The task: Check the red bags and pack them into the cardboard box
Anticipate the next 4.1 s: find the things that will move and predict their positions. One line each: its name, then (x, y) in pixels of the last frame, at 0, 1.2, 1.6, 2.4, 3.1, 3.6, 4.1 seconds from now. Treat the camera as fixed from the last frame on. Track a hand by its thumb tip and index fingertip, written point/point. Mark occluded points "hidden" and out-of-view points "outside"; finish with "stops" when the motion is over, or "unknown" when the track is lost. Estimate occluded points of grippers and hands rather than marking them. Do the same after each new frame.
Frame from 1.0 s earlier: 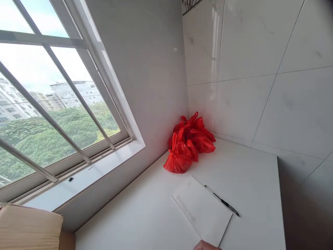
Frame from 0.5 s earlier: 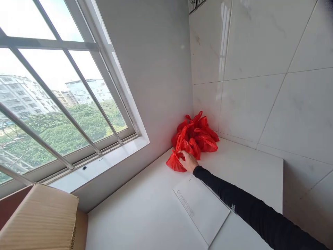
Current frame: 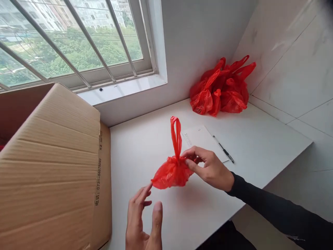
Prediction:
red plastic bag: (172, 172) (179, 209) (179, 212) (177, 204) (179, 201) (171, 196) (170, 210)
left hand: (162, 199)/(152, 184) (172, 215)/(173, 221) (176, 216)/(178, 227) (154, 229)/(146, 210) (155, 221)/(147, 212) (144, 226)/(139, 232) (144, 234)/(145, 233)
right hand: (187, 159)/(182, 157) (175, 190)/(173, 174) (174, 188)/(170, 190) (194, 184)/(189, 176) (198, 184)/(199, 187) (220, 204)/(222, 202) (197, 216)/(185, 214)

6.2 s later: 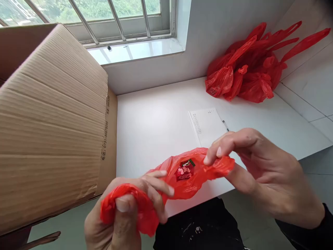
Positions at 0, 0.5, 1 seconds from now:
red plastic bag: (180, 177) (175, 186) (172, 193)
left hand: (131, 187)/(152, 207) (186, 198)/(187, 166) unknown
right hand: (218, 165)/(217, 158) (199, 180)/(191, 176) (174, 168)/(174, 167)

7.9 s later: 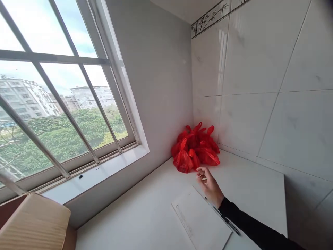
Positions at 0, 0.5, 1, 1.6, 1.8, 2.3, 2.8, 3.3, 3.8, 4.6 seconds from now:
red plastic bag: (183, 161) (182, 165) outside outside outside outside outside outside outside outside
right hand: (197, 175)/(197, 172) (182, 157)/(184, 156) (195, 243)/(192, 248) outside outside outside outside outside outside outside

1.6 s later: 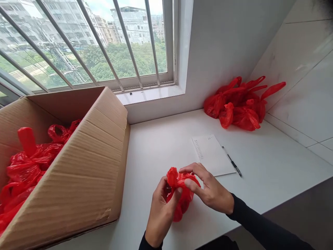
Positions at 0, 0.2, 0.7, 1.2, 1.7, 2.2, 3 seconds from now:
red plastic bag: (181, 193) (182, 196) (180, 194) (182, 192) (177, 192) (173, 194) (187, 180)
left hand: (181, 188)/(179, 180) (182, 188)/(178, 177) (179, 188)/(179, 186) (180, 188)/(181, 189) (168, 192)/(168, 191) (156, 195)/(151, 193) (164, 192)/(155, 188)
right hand: (186, 184)/(179, 177) (183, 191)/(177, 187) (194, 173)/(195, 174) (190, 186)/(184, 180) (201, 176)/(195, 174) (207, 173)/(206, 176) (205, 202)/(201, 202)

